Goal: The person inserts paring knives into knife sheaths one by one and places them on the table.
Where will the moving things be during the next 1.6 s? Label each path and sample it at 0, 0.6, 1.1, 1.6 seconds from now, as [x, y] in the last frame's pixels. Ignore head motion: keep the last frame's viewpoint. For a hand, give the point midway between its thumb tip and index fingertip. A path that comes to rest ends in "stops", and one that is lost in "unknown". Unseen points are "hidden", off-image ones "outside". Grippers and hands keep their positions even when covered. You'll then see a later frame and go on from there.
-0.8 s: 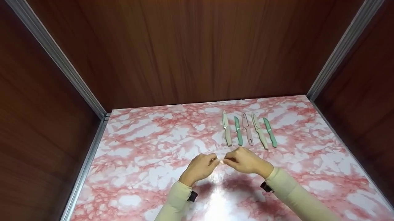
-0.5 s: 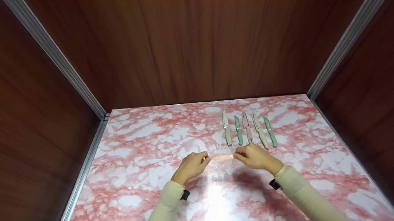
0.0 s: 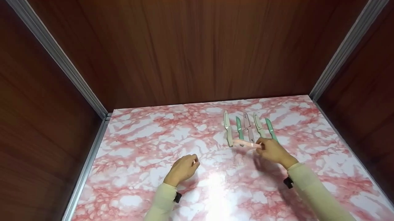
small pink sheathed paring knife: [252, 145] [283, 130] stops
left hand: [202, 161] [193, 164] [188, 166] [186, 167]
right hand: [259, 145] [288, 132] [291, 136] [288, 135]

